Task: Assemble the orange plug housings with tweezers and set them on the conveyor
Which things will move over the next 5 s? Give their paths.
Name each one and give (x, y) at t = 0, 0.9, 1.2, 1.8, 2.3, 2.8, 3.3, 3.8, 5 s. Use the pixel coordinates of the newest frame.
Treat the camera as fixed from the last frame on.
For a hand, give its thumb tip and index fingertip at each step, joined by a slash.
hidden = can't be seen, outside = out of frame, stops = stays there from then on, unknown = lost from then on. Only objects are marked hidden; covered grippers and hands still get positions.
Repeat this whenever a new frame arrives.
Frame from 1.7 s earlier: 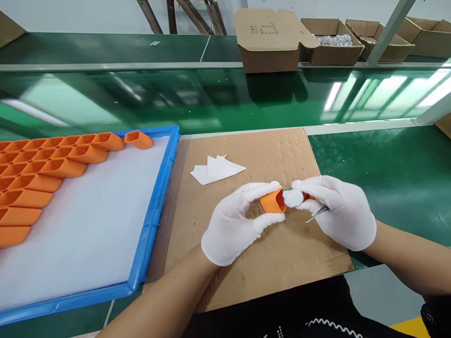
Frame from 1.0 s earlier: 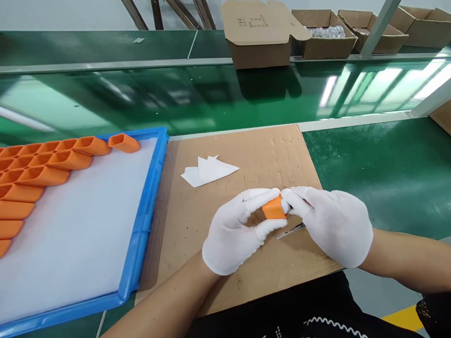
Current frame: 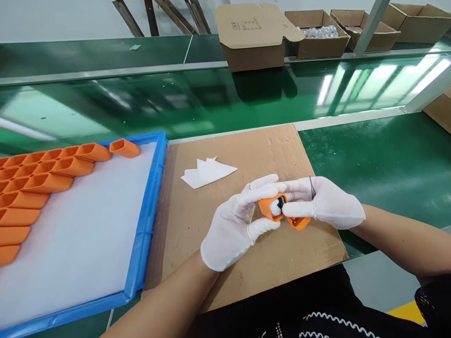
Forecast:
orange plug housing: (271, 207) (273, 209) (276, 212) (277, 214) (279, 212) (273, 204) (279, 206) (272, 205) (280, 213)
orange plug cap with wired circuit board: (289, 214) (292, 214) (292, 216) (294, 216) (289, 208) (291, 200) (288, 200) (278, 203) (293, 208)
metal tweezers: (312, 189) (309, 202) (307, 211) (310, 205) (303, 220) (309, 214) (295, 235) (296, 240) (306, 214)
left hand: (281, 224)/(279, 194) (282, 223)/(281, 194) (283, 224)/(286, 199) (286, 229)/(289, 200) (282, 219)/(290, 198) (278, 213)/(280, 193) (284, 216)/(287, 200) (291, 213)/(288, 186) (279, 214)/(292, 196)
right hand: (278, 220)/(267, 197) (282, 209)/(296, 232) (292, 217)/(288, 232) (290, 213)/(303, 234) (299, 220)/(296, 229) (299, 201)/(302, 216) (304, 205)/(291, 199) (287, 203)/(283, 200) (294, 206)/(295, 218)

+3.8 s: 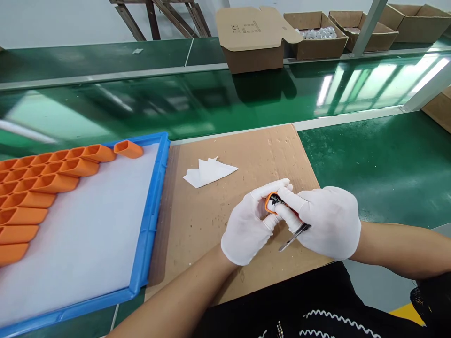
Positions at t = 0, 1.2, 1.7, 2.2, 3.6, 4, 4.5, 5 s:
orange plug housing: (272, 203) (279, 211) (276, 217) (276, 217) (281, 212) (280, 213) (281, 209) (272, 202)
orange plug cap with wired circuit board: (278, 201) (292, 206) (290, 211) (291, 213) (285, 210) (285, 211) (290, 205) (283, 201)
metal tweezers: (295, 237) (305, 211) (291, 198) (294, 196) (297, 224) (295, 228) (297, 215) (306, 214)
left hand: (291, 210)/(287, 185) (279, 212)/(292, 194) (303, 223)/(285, 177) (302, 222)/(290, 184) (292, 220)/(292, 206) (292, 222)/(292, 213) (291, 219)/(292, 203) (282, 209)/(282, 191)
right hand: (286, 200)/(282, 198) (293, 204)/(294, 216) (275, 221)/(285, 220) (271, 207)/(280, 214) (295, 201)/(296, 210) (304, 204)/(302, 213) (291, 200)/(287, 208) (290, 195)/(284, 198)

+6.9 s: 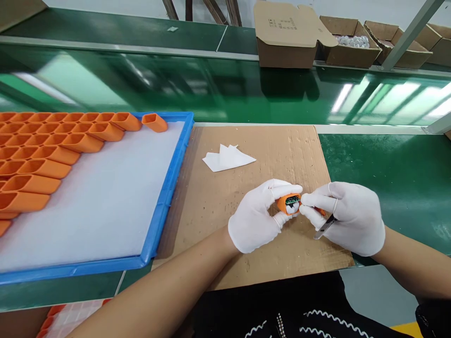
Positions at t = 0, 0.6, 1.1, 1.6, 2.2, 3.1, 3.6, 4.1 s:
orange plug housing: (289, 204) (292, 207) (289, 201) (283, 196) (278, 200) (284, 192) (286, 199) (289, 203)
orange plug cap with wired circuit board: (297, 203) (297, 205) (304, 201) (315, 188) (303, 200) (310, 192) (305, 198) (301, 202)
metal tweezers: (325, 226) (316, 236) (323, 214) (345, 172) (323, 202) (330, 213) (320, 222) (308, 227)
left hand: (298, 210)/(305, 195) (300, 215)/(305, 196) (295, 210)/(298, 194) (293, 212)/(309, 196) (287, 220)/(302, 209) (289, 205)/(290, 181) (291, 211)/(299, 185) (292, 217)/(302, 193)
right hand: (308, 199)/(305, 207) (320, 197)/(311, 207) (320, 196)/(312, 207) (311, 174)/(314, 184) (303, 206)/(290, 197) (314, 190)/(306, 182) (317, 193)/(305, 190) (322, 198)/(308, 202)

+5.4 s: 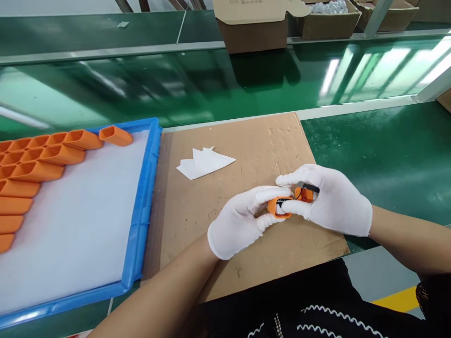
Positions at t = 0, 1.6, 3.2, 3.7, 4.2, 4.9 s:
orange plug housing: (279, 207) (278, 201) (272, 203) (270, 193) stops
orange plug cap with wired circuit board: (294, 199) (291, 221) (283, 202) (280, 188) stops
metal tweezers: (310, 188) (284, 188) (340, 172) (298, 185) (285, 183) (293, 190)
left hand: (285, 218)/(292, 197) (289, 206)/(281, 185) (285, 215)/(287, 194) (282, 204)/(278, 182) stops
right hand: (278, 205)/(281, 195) (283, 214)/(283, 220) (344, 164)/(328, 174) (297, 180)/(299, 193) (284, 178)/(299, 192) (306, 188)/(299, 200)

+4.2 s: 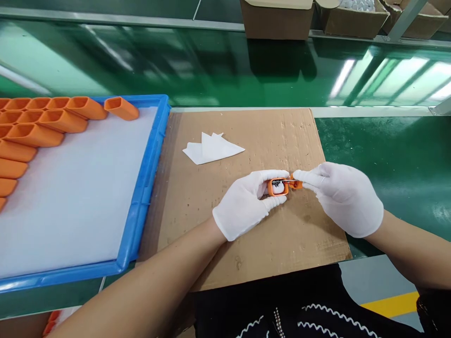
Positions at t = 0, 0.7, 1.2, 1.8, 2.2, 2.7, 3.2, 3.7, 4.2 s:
metal tweezers: (295, 180) (302, 189) (301, 187) (298, 192) (300, 190) (304, 187) (305, 187) (304, 191) (295, 196)
right hand: (295, 174)/(308, 191) (316, 187)/(307, 199) (310, 189)/(299, 197) (306, 191)/(299, 199) unknown

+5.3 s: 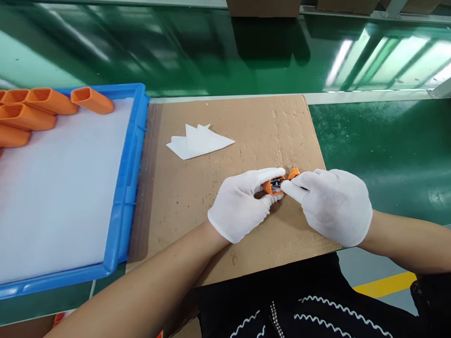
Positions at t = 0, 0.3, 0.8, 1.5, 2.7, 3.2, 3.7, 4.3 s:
orange plug housing: (274, 187) (275, 186) (275, 186) (263, 171) (261, 173) (264, 177) stops
orange plug cap with wired circuit board: (284, 179) (285, 180) (285, 179) (273, 162) (272, 163) (275, 168) stops
metal tweezers: (296, 186) (295, 187) (293, 186) (300, 182) (311, 189) (307, 184) (307, 183) (315, 173)
left hand: (281, 194)/(284, 172) (279, 194)/(285, 174) (278, 193)/(283, 172) (267, 178)/(270, 150) (259, 174)/(269, 150) (260, 176)/(274, 157) (258, 177)/(275, 162) (255, 178)/(274, 159)
right hand: (308, 185)/(297, 195) (307, 185)/(301, 198) (310, 189)/(301, 195) (295, 177)/(283, 177) (325, 188)/(354, 204) (313, 193)/(331, 191) (312, 190)/(334, 185) (310, 171)/(328, 169)

